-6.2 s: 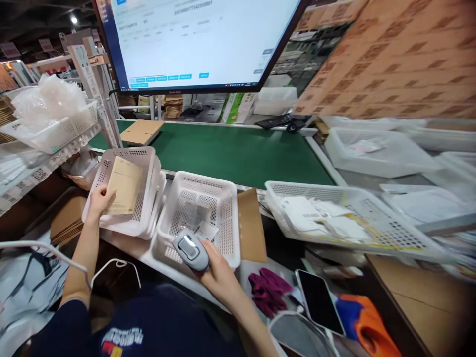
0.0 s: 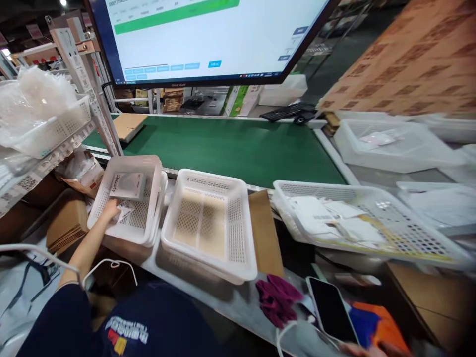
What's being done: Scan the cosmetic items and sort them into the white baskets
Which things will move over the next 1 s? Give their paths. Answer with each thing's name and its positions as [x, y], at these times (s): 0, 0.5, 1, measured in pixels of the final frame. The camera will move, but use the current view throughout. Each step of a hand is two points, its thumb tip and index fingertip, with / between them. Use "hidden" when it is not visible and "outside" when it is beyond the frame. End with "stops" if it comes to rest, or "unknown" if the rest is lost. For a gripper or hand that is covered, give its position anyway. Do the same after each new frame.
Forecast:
gray handheld barcode scanner: hidden [210, 246] [271, 300]
white barcode label slip: [123, 213] [168, 204] [196, 229]
left hand: [123, 206]/[119, 207] [159, 206]/[154, 207] [142, 186]/[131, 178]

